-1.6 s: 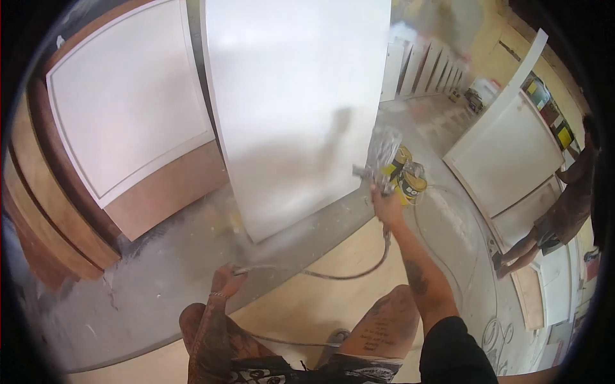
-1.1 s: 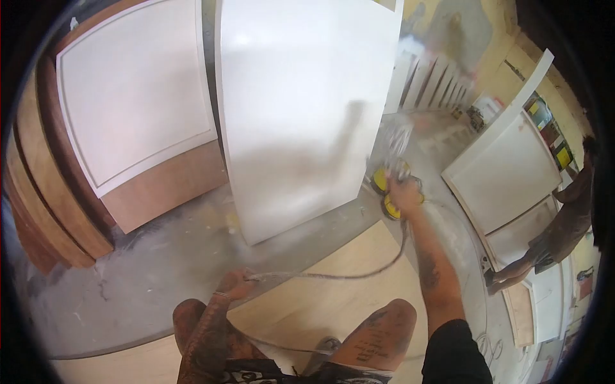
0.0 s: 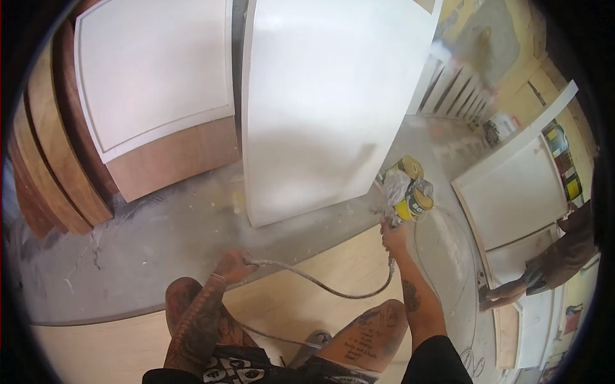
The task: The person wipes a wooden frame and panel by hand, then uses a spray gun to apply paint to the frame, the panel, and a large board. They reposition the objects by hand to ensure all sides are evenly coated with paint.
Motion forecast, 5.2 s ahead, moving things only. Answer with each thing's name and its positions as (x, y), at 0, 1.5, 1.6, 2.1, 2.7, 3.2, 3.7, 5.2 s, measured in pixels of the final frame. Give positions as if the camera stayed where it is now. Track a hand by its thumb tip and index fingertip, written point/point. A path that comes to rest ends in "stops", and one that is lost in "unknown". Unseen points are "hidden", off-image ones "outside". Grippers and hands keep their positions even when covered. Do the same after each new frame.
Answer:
paint spray gun: (392, 204) (392, 203) (397, 193) (495, 70) (418, 176) (426, 158) (501, 73) (501, 75)
air hose: (336, 292) (341, 286) (344, 283) (377, 196) (358, 265) (370, 258) (389, 177) (392, 175)
left hand: (256, 266)/(250, 259) (264, 269)/(252, 270) (267, 270)/(254, 270) (277, 258)/(267, 259) (276, 267)/(267, 267) (289, 273)/(281, 270) (295, 261)/(285, 262) (303, 265)/(295, 263)
right hand: (383, 217)/(384, 230) (386, 215)/(391, 226) (393, 205)/(397, 217) (480, 68)/(472, 82) (414, 188)/(413, 200) (422, 171)/(424, 181) (492, 66)/(482, 78) (491, 73)/(482, 74)

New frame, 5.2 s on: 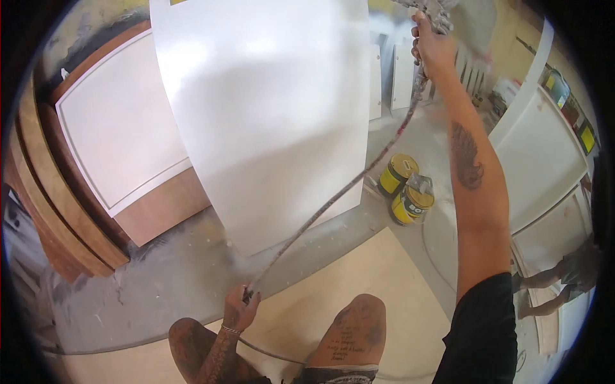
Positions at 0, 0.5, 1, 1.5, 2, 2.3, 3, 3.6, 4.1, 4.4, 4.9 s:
paint spray gun: (432, 15) (401, 180) (415, 131) (442, 16) (410, 180) (399, 194) (443, 17) (408, 201) (322, 118) hidden hidden
air hose: (348, 186) (350, 283) (360, 262) (357, 179) (352, 282) (351, 297) (355, 173) (351, 293) (284, 284) (249, 263) outside
left hand: (258, 294)/(251, 292) (262, 298)/(256, 294) (271, 299)/(265, 293) (262, 298)/(256, 290) (263, 302)/(258, 298) (271, 308)/(266, 304) (259, 301)/(251, 289) (260, 303)/(256, 298) (178, 277)/(176, 276) (121, 305)/(122, 302) unknown
right hand: (415, 19)/(410, 28) (393, 192)/(399, 197) (406, 146)/(412, 157) (424, 25)/(423, 40) (402, 193)/(407, 194) (395, 205)/(402, 207) (429, 24)/(426, 37) (403, 213)/(406, 221) (318, 150)/(324, 164) unknown

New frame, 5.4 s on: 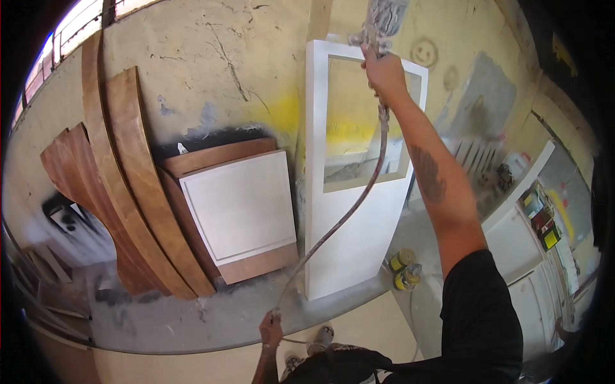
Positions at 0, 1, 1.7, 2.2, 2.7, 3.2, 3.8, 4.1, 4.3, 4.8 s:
paint spray gun: (377, 35) (357, 265) (356, 252) (352, 240) (375, 215) (378, 195) (394, 185) (392, 190) (396, 191) (384, 191)
air hose: (341, 222) (286, 312) (279, 308) (272, 315) (300, 313) (317, 307) (315, 297) (312, 301) (311, 298) (314, 308)
left hand: (278, 316)/(277, 311) (258, 312)/(256, 311) (256, 284)/(253, 287) (231, 313)/(228, 318) (239, 300)/(235, 308) (258, 297)/(250, 304) (250, 296)/(243, 303) stops
right hand: (363, 49)/(367, 71) (351, 283)/(356, 285) (341, 276)/(345, 268) (342, 262)/(339, 262) (364, 235)/(359, 243) (372, 214)/(372, 223) (380, 206)/(373, 213) (379, 211)/(372, 218) (380, 210)/(372, 217) (374, 213)/(368, 219)

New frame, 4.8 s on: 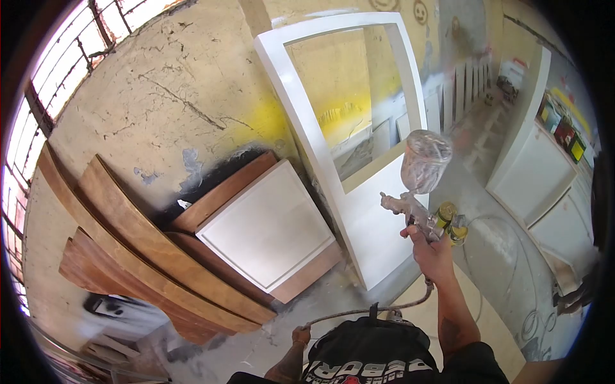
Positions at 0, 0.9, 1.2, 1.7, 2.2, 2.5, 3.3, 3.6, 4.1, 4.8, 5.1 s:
paint spray gun: (416, 194) (434, 30) (426, 85) (390, 172) (378, 218) (378, 231) (366, 250) (367, 256) (386, 250) (391, 254) (394, 250)
air hose: (375, 309) (384, 232) (400, 276) (427, 308) (436, 317) (433, 319) hidden hidden (364, 303) (473, 280) (473, 280)
left hand: (311, 323)/(306, 329) (331, 297)/(328, 306) (327, 305)/(323, 313) (339, 272)/(341, 264) (333, 243)/(335, 231) (339, 245)/(349, 245) (337, 265)/(345, 263) (344, 271)/(350, 267) (357, 277)/(359, 262) (365, 283)/(365, 261) (364, 279)/(368, 260)
right hand: (412, 227)/(407, 233) (425, 58)/(417, 85) (432, 113)/(423, 120) (398, 211)/(392, 228) (389, 254)/(384, 266) (387, 267)/(384, 276) (377, 285)/(373, 281) (378, 290)/(374, 286) (390, 289)/(380, 270) stops

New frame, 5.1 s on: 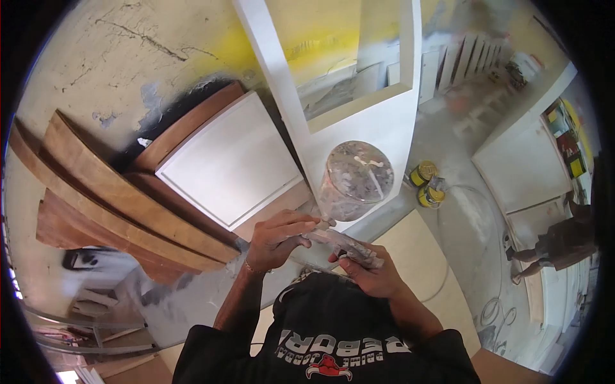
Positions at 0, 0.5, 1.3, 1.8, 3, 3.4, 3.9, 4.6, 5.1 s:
paint spray gun: (350, 217) (367, 199) (413, 129) hidden hidden hidden hidden outside (468, 3)
air hose: (442, 283) (442, 283) (374, 268) (400, 176) (445, 122) (450, 124) (444, 141) (441, 136) (406, 141)
left hand: (310, 246)/(315, 226) (332, 243)/(319, 212) (318, 272)/(308, 271) (311, 257)/(300, 263) (357, 245)/(349, 226) (354, 247)/(346, 231) (340, 246)/(338, 235) (342, 246)/(339, 236) (312, 247)/(307, 236)
right hand: (341, 263)/(335, 237) (357, 238)/(350, 233) (406, 152)/(401, 153) unknown

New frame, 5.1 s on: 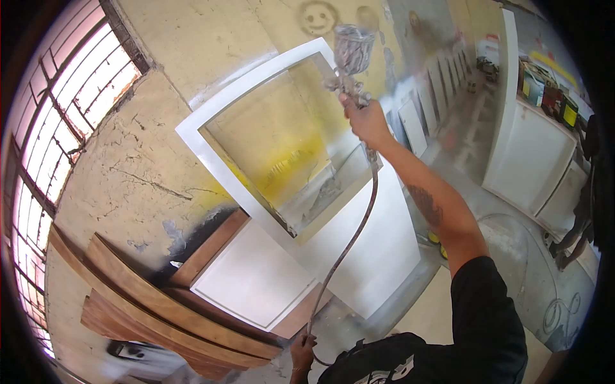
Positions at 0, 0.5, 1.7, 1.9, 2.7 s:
paint spray gun: (350, 77) (364, 166) (530, 365) (562, 327) hidden
air hose: (354, 240) (370, 288) (452, 340) (503, 310) (542, 209)
left hand: (312, 338)/(309, 330) (312, 345)/(309, 340) (398, 323)/(392, 324) (466, 290)/(465, 288) (522, 196)/(520, 195)
right hand: (342, 95)/(347, 113) (368, 194)/(369, 198) (519, 362)/(520, 360) (545, 337)/(547, 331) (575, 193)/(576, 192)

